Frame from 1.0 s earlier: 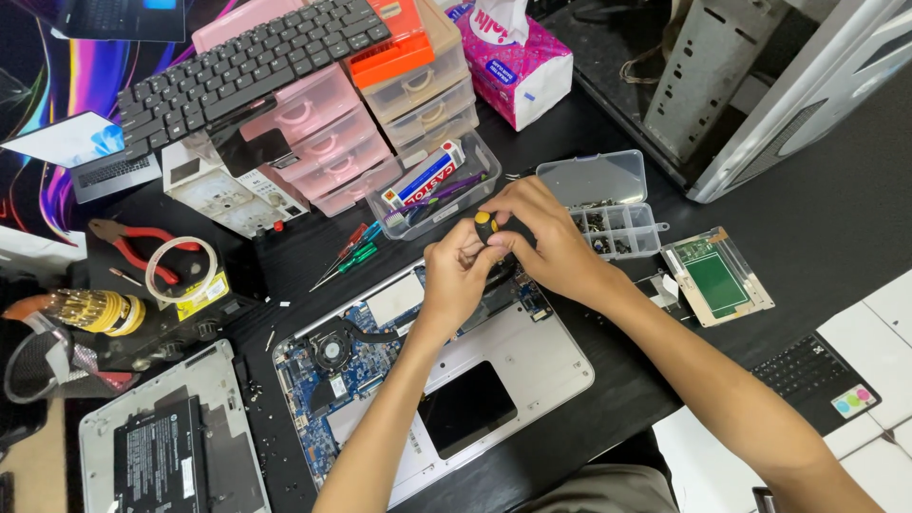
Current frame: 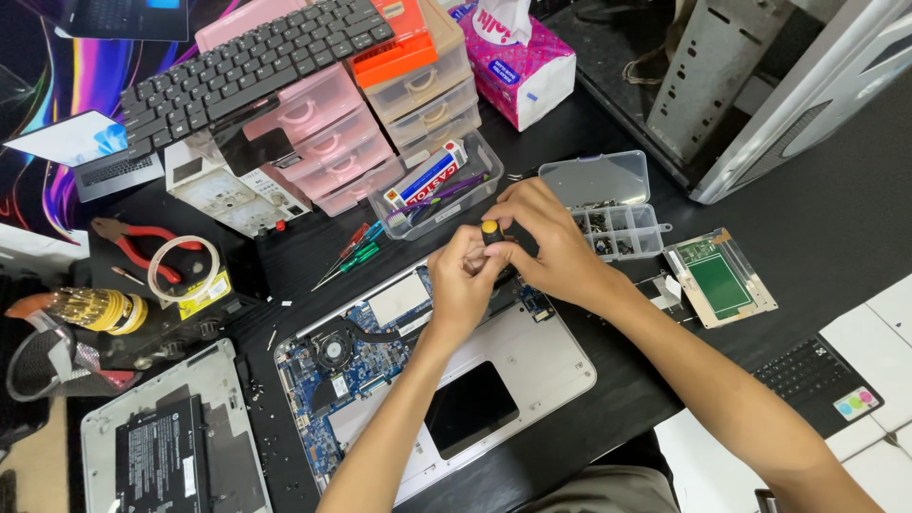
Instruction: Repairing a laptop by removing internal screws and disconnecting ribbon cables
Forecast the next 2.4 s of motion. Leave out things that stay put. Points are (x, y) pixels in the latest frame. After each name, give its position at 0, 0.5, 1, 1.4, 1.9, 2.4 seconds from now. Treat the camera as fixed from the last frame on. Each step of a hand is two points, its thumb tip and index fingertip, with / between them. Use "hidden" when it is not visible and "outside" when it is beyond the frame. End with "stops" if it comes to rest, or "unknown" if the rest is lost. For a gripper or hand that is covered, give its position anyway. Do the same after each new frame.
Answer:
left hand: (499, 249)/(495, 245) (508, 253)/(513, 234) (499, 247)/(508, 227) (521, 255)/(523, 225) (507, 255)/(506, 244) (511, 253)/(507, 247)
right hand: (487, 243)/(486, 219) (500, 230)/(481, 214) (493, 234)/(477, 212) (501, 228)/(480, 208) stops

